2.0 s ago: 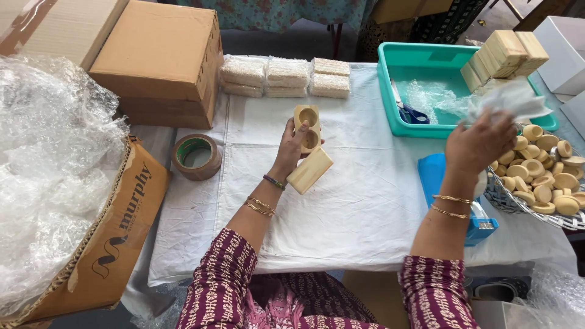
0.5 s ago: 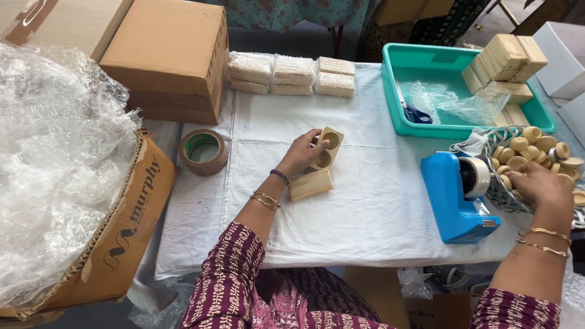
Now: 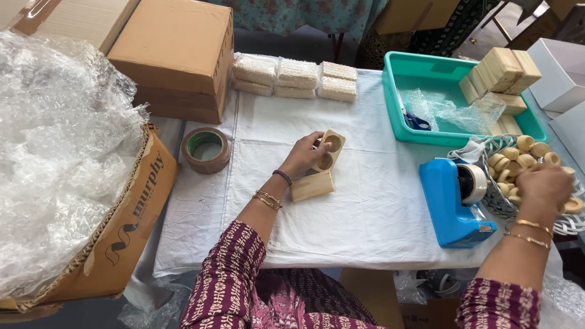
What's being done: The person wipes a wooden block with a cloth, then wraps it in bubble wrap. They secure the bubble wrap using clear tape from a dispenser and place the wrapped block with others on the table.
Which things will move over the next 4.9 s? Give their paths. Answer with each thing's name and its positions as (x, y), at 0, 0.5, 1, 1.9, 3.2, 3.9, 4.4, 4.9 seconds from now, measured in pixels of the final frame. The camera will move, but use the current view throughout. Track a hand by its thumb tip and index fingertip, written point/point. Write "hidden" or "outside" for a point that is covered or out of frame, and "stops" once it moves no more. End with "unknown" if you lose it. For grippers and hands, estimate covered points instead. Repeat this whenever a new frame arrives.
wooden block with two holes: (328, 152) (327, 153) (331, 151) (342, 142) (341, 143) (343, 157) (337, 163) (336, 163)
flat wooden lid: (312, 186) (312, 186) (312, 186) (322, 156) (313, 153) (333, 146) (337, 153) (334, 154)
small round wooden cup: hidden (333, 142) (336, 144) (349, 139) (348, 138) hidden hidden hidden
small round wooden cup: hidden hidden hidden hidden (333, 146) (341, 155) hidden hidden
long bubble wrap strip: (475, 114) (475, 114) (475, 114) (475, 114) (475, 114) (475, 114) (475, 114) (455, 79)
crumpled bubble wrap piece: (428, 107) (428, 107) (428, 107) (428, 107) (428, 107) (428, 107) (428, 107) (443, 93)
left hand: (331, 144)/(326, 135) (321, 147)/(322, 136) (331, 166)/(324, 135) (308, 167)/(320, 139) (300, 164)/(292, 123) (328, 170)/(325, 134) (328, 171)/(330, 144) (333, 170)/(331, 144)
right hand: (518, 175)/(528, 175) (339, 143)/(338, 133) (338, 150)/(340, 146) (513, 178)/(517, 173) (340, 164)/(346, 129) (337, 172)/(344, 125) (351, 162)/(365, 121) (449, 88)/(461, 86)

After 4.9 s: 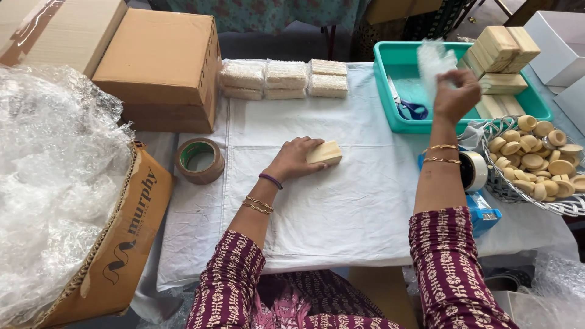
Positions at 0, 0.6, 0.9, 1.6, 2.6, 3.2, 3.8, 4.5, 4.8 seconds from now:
wooden block with two holes: (326, 161) (312, 164) stops
flat wooden lid: (323, 152) (311, 154) stops
long bubble wrap strip: (437, 66) (311, 130) (300, 124) (295, 118) (318, 115) (315, 114) (317, 126) stops
crumpled bubble wrap piece: (431, 80) (359, 124) (340, 139) (425, 98) stops
left hand: (325, 168)/(322, 142) (326, 147)/(323, 119) (302, 128)/(311, 125) (308, 131)/(306, 126) (280, 116)/(280, 120) (272, 124)/(263, 118) (279, 139)/(293, 129) (259, 124)/(263, 125) (276, 137)/(272, 119)
right hand: (438, 75)/(449, 71) (333, 142)/(331, 136) (337, 146)/(336, 124) (364, 110)/(371, 97) (343, 132)/(345, 119) (352, 124)/(361, 112) (329, 136)/(325, 138) (321, 142)/(321, 124) (323, 143)/(319, 125)

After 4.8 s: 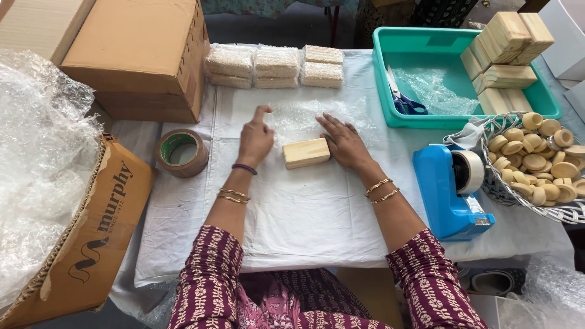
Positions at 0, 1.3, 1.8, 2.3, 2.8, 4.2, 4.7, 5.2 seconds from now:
wooden block with two holes: (308, 162) (308, 162) (308, 162) (321, 145) (345, 141) (302, 175) (305, 177) (314, 177)
flat wooden lid: (306, 151) (306, 151) (306, 151) (322, 135) (344, 129) (299, 164) (304, 167) (314, 166)
long bubble wrap strip: (313, 119) (308, 118) (299, 123) (290, 131) (308, 145) stops
left hand: (272, 130)/(268, 110) (290, 138)/(277, 111) (259, 117)/(250, 111) (285, 152)/(273, 122) (299, 146)/(307, 125) (292, 129)/(285, 105) (304, 146)/(305, 124) (309, 192)/(314, 158)
right hand: (321, 137)/(318, 117) (335, 135)/(348, 109) (339, 123)/(349, 100) (320, 157)/(324, 130) (344, 152)/(342, 120) (307, 182)/(299, 156) (316, 184)/(310, 160) (331, 148)/(339, 136)

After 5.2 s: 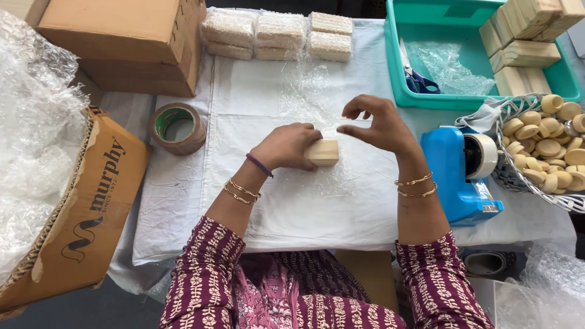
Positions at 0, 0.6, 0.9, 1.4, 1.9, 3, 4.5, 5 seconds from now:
wooden block with two holes: (319, 161) (323, 146) (317, 149) (317, 147) (318, 148) (318, 149) (318, 139) (314, 142)
flat wooden lid: (319, 149) (324, 136) (318, 138) (318, 137) (318, 137) (318, 139) (318, 130) (314, 130)
long bubble wrap strip: (313, 123) (307, 114) (310, 110) (314, 115) (315, 113) (316, 113) (318, 112) (313, 116)
left hand: (313, 175)/(319, 140) (318, 154)/(324, 122) (320, 139)/(323, 124) (313, 139)/(303, 137) (309, 129)/(304, 127) (318, 152)/(315, 132) (313, 140)/(305, 120) (307, 146)/(300, 114)
right hand: (338, 130)/(346, 117) (333, 196)/(330, 180) (328, 161)/(327, 157) (329, 146)/(327, 124) (330, 124)/(330, 128) (322, 162)/(314, 131) (320, 139)/(326, 132) (320, 134)/(323, 106)

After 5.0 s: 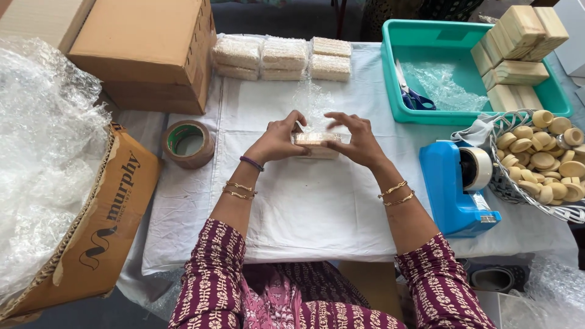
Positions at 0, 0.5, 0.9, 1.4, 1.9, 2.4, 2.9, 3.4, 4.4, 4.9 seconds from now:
wooden block with two holes: (316, 152) (318, 155) (315, 158) (317, 159) (316, 155) (318, 152) (321, 140) (321, 139) (328, 126) (339, 119)
flat wooden lid: (316, 140) (318, 146) (314, 149) (317, 149) (316, 148) (319, 145) (321, 134) (321, 132) (327, 121) (340, 112)
long bubble wrap strip: (315, 126) (315, 130) (311, 133) (317, 141) (321, 150) (318, 148) (321, 135) (321, 133) (328, 122) (342, 113)
left hand: (310, 155)/(303, 125) (314, 138)/(298, 135) (305, 124)/(306, 124) (315, 151)/(312, 121) (301, 149)/(308, 145) (309, 157)/(319, 140) (307, 133)/(310, 129) (314, 136)/(314, 125) (319, 137)/(317, 127) (331, 129)/(342, 114)
right hand: (322, 143)/(325, 117) (324, 131)/(322, 133) (317, 135)/(342, 98) (321, 134)/(330, 135) (335, 177)/(323, 142) (339, 153)/(338, 147) (327, 150)/(325, 115) (333, 133)/(330, 123) (340, 127)/(338, 126) (347, 119)/(350, 108)

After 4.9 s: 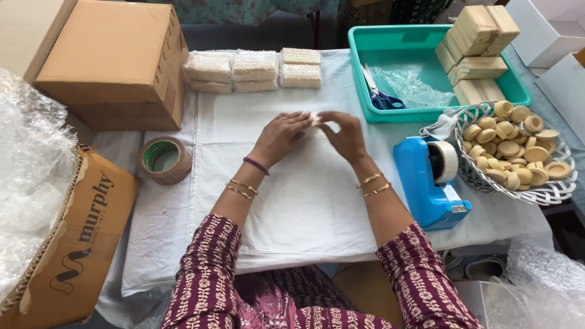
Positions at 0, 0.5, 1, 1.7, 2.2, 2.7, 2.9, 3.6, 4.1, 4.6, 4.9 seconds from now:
wooden block with two holes: (311, 126) (302, 126) (304, 128) (303, 126) (306, 128) (304, 130) (303, 129) (297, 129) stops
flat wooden lid: (311, 120) (302, 120) (304, 122) (304, 121) (306, 122) (303, 124) (303, 123) (296, 121) stops
long bubble wrap strip: (313, 121) (307, 121) (309, 123) (309, 122) (309, 123) (305, 125) (304, 124) (297, 123) stops
piece of clear tape: hidden (445, 184) (451, 186) (462, 213) (327, 143) (321, 122) (318, 120) (315, 117) hidden hidden hidden
left hand: (304, 136)/(314, 121) (299, 131)/(311, 119) (300, 133)/(312, 119) (301, 130)/(310, 115) (304, 135)/(302, 131) (301, 133)/(306, 120) (301, 134)/(310, 120) (290, 134)/(291, 124) (290, 131)/(285, 129) stops
right hand: (318, 125)/(319, 115) (447, 184)/(453, 183) (456, 189)/(458, 193) (462, 216)/(465, 216) (320, 137)/(322, 137) (313, 122)/(327, 117) (312, 123)/(324, 117) (312, 132)/(330, 115) (478, 203)/(497, 200) (460, 194)/(463, 194) (459, 196)/(461, 195)

